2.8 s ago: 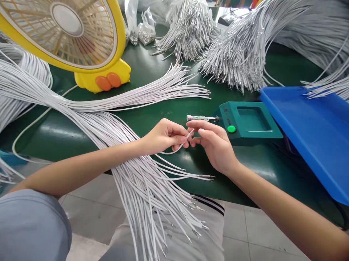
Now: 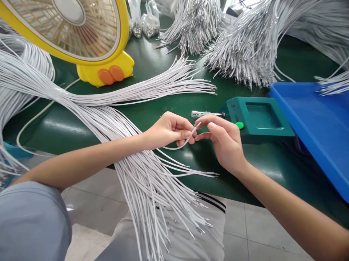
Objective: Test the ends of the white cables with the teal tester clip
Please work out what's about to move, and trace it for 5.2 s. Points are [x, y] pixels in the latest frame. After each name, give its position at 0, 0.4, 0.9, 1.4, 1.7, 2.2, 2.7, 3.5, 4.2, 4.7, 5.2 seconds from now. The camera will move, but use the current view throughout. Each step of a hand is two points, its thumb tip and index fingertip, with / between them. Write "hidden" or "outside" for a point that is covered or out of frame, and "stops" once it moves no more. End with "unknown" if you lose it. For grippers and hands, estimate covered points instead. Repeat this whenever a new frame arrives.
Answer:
white cable: [178, 148] [176, 148] [195, 137] [175, 145] [177, 147] [165, 157] [172, 139] [172, 141] [172, 141] [221, 185] hidden
left hand: [202, 138]/[195, 137] [198, 139]/[194, 137] [188, 137]/[193, 138] [198, 129]/[193, 131] [199, 132]/[194, 135] [189, 125]/[188, 128] [188, 122]/[196, 111] [189, 122]/[191, 116] [189, 122]/[194, 112] [213, 182]/[211, 182] [196, 137]/[192, 132]
right hand: [208, 123]/[198, 128] [198, 128]/[196, 135] [196, 132]/[203, 145] [202, 127]/[200, 117] [200, 126]/[195, 126] [200, 129]/[203, 139] [211, 118]/[208, 112] [204, 119]/[208, 119] [235, 91]/[225, 94] [210, 133]/[199, 135] [179, 163]/[166, 164]

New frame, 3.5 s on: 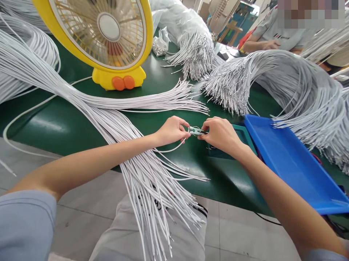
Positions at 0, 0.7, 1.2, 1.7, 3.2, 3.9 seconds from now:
white cable: [173, 149] [174, 150] [217, 186] hidden hidden hidden
left hand: [191, 136]/[191, 130] [192, 136]/[195, 128] [213, 184]/[210, 184] [198, 149]/[194, 144] [207, 147]/[200, 146] [208, 144]/[201, 148]
right hand: [201, 134]/[203, 135] [227, 120]/[220, 120] [210, 147]/[201, 148] [182, 169]/[170, 169] [203, 139]/[198, 138] [216, 138]/[215, 141]

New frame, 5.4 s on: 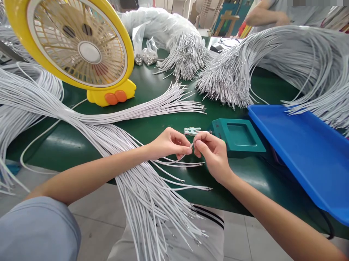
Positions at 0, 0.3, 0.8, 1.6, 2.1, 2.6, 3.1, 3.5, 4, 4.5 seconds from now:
left hand: [197, 154]/[190, 152] [196, 155]/[191, 152] [197, 155]/[192, 151] [197, 153]/[191, 149] [201, 149]/[191, 152] [198, 149]/[189, 150] [197, 149]/[188, 151] [198, 150]/[189, 149] [198, 153]/[191, 152] [195, 151]/[191, 153]
right hand: [196, 140]/[195, 145] [194, 141]/[193, 144] [194, 143]/[195, 147] [198, 142]/[196, 144] [192, 140]/[193, 145] [193, 142]/[195, 132] [193, 142]/[190, 137] [194, 139]/[193, 138] [192, 141]/[193, 143] [199, 139]/[190, 140]

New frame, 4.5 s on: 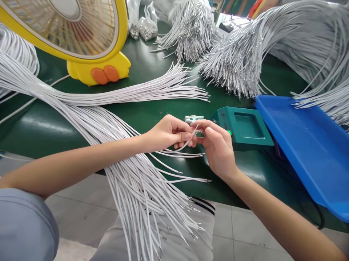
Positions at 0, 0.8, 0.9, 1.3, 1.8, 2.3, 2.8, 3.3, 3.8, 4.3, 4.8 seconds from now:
white cable: [180, 149] [194, 138] [193, 139] [171, 145] [167, 146] [171, 147] [174, 148] [174, 150] [169, 144] [168, 144] [166, 142]
left hand: [200, 141]/[193, 144] [190, 136]/[190, 140] [188, 135]/[190, 139] [199, 129]/[191, 132] [198, 137]/[187, 133] [200, 146]/[187, 139] [200, 139]/[191, 138] [198, 140]/[192, 136] [190, 123]/[195, 111] [185, 123]/[189, 115] [188, 122]/[189, 115]
right hand: [205, 128]/[194, 128] [194, 138]/[200, 147] [194, 139]/[201, 148] [203, 129]/[201, 118] [200, 128]/[198, 127] [195, 130]/[196, 135] [206, 128]/[199, 127] [196, 131]/[195, 135] [206, 123]/[203, 115] [201, 125]/[202, 122] [197, 124]/[194, 111]

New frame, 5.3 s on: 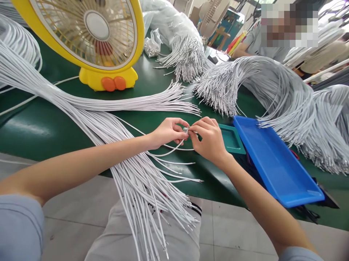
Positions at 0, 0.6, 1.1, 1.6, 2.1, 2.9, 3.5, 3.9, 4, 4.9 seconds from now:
white cable: [172, 150] [169, 150] [168, 150] [168, 150] [212, 170] hidden hidden hidden hidden hidden
white cable: hidden hidden hidden hidden hidden hidden [147, 101] [182, 112] [197, 133] [181, 155]
left hand: [190, 136]/[190, 129] [185, 136]/[187, 130] [184, 136]/[185, 130] [183, 134]/[185, 127] [209, 171]/[209, 171] [151, 110]/[147, 111] [141, 101]/[140, 103] [180, 116]/[171, 119] [194, 135]/[184, 138] [203, 149]/[193, 148]
right hand: [191, 129]/[188, 134] [196, 135]/[197, 135] [196, 134]/[197, 135] [211, 125]/[206, 116] [217, 140]/[206, 137] [174, 171]/[162, 167] [173, 170]/[161, 170] [173, 169]/[162, 172] [174, 169]/[163, 172] [199, 139]/[195, 144]

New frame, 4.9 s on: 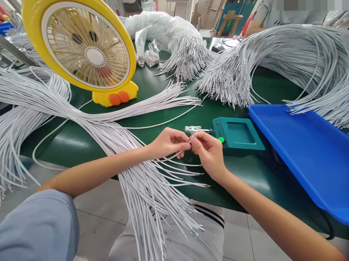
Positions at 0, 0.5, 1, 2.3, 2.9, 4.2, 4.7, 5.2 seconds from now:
left hand: [196, 147]/[190, 148] [190, 151]/[189, 155] [190, 149]/[191, 153] [193, 152]/[188, 151] [193, 152]/[187, 148] [192, 148]/[189, 151] stops
right hand: [192, 138]/[191, 144] [194, 144]/[194, 148] [191, 142]/[190, 145] [192, 143]/[193, 144] [191, 139]/[192, 144] [194, 139]/[190, 138] [190, 140]/[191, 144] [196, 138]/[191, 137]

